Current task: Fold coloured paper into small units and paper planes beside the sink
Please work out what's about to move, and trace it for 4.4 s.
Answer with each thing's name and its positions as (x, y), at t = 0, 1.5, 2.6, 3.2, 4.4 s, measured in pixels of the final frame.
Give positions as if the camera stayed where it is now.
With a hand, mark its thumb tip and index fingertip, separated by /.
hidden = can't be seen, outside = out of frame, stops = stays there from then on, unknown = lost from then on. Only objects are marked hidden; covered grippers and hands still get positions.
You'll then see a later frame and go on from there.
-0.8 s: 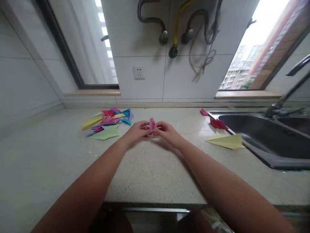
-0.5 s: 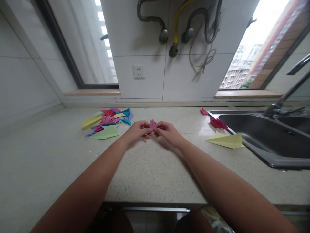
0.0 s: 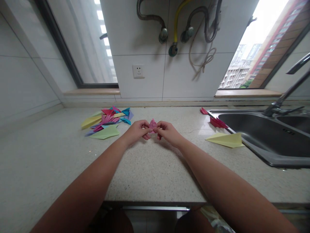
left hand: (154, 129)/(152, 129) (152, 125)/(152, 124) (154, 129)/(153, 123) (154, 128)/(151, 122) (152, 128)/(151, 128)

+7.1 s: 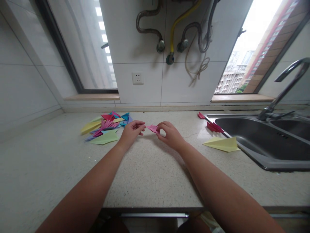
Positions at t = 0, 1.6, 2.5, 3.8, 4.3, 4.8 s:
small pink folded paper unit: (153, 129) hidden (190, 115) (196, 115) stops
left hand: (145, 126)/(145, 124) (166, 136)/(168, 136) stops

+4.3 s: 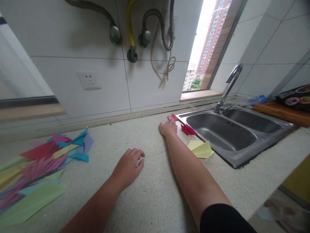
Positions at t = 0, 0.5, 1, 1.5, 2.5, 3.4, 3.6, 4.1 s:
blue folded paper unit: (79, 157) (79, 157) (79, 157) (79, 157) (84, 156) (119, 160) (120, 160) (117, 161)
left hand: (142, 160)/(145, 158) (142, 160)/(145, 157) (141, 161)/(146, 154) (131, 170)/(134, 165) (77, 165)/(82, 153) (109, 165)/(115, 160) (111, 164)/(117, 160) (115, 164)/(118, 161)
right hand: (162, 123)/(170, 121) (130, 132)/(132, 128) (127, 158)/(124, 156) (126, 153)/(124, 155) (125, 155)/(124, 158) (126, 161)/(123, 156) (125, 160)/(123, 159) (121, 162)/(119, 159)

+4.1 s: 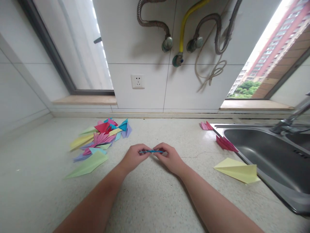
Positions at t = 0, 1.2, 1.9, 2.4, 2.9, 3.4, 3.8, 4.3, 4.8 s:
blue folded paper unit: (152, 151) (153, 149) (149, 147) (150, 146) (152, 149) (153, 149) (151, 146) stops
left hand: (150, 153)/(152, 152) (150, 150)/(153, 147) (151, 150)/(149, 140) (150, 149)/(148, 143) (151, 149)/(151, 146) (152, 150)/(151, 147) (150, 148)/(147, 146) (148, 147)/(149, 146) (148, 147)/(149, 146)

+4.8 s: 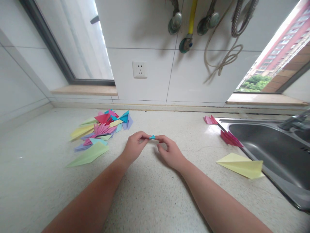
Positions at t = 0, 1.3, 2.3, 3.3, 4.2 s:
blue folded paper unit: (153, 137) (157, 142) (157, 137) (155, 138) (155, 141)
left hand: (149, 139)/(150, 138) (155, 143)/(156, 141) (156, 144)/(156, 143) (147, 139)/(152, 136) (147, 138)/(150, 136)
right hand: (159, 146)/(153, 138) (159, 141)/(160, 140) (158, 140)/(158, 143) (163, 139)/(161, 138) (165, 145)/(164, 146)

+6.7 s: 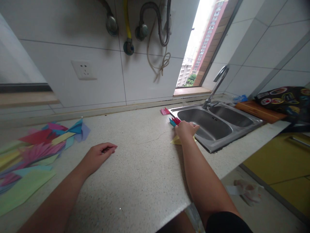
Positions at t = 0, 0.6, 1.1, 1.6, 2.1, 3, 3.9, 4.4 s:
small pink folded paper unit: (37, 153) (37, 153) (37, 153) (37, 153) (37, 153) (37, 150) (87, 136) (112, 138)
left hand: (115, 149)/(117, 148) (115, 149)/(117, 148) (115, 149)/(117, 148) (115, 148)/(117, 147) (113, 148)/(117, 147) (29, 153)/(22, 153) (84, 138)/(85, 138) (110, 139)/(111, 139)
right hand: (178, 126)/(179, 128) (177, 126)/(179, 128) (177, 125)/(180, 127) (141, 134)/(140, 133) (122, 140)/(120, 140) (120, 141)/(119, 143) (122, 141)/(120, 143) (118, 142)/(114, 142)

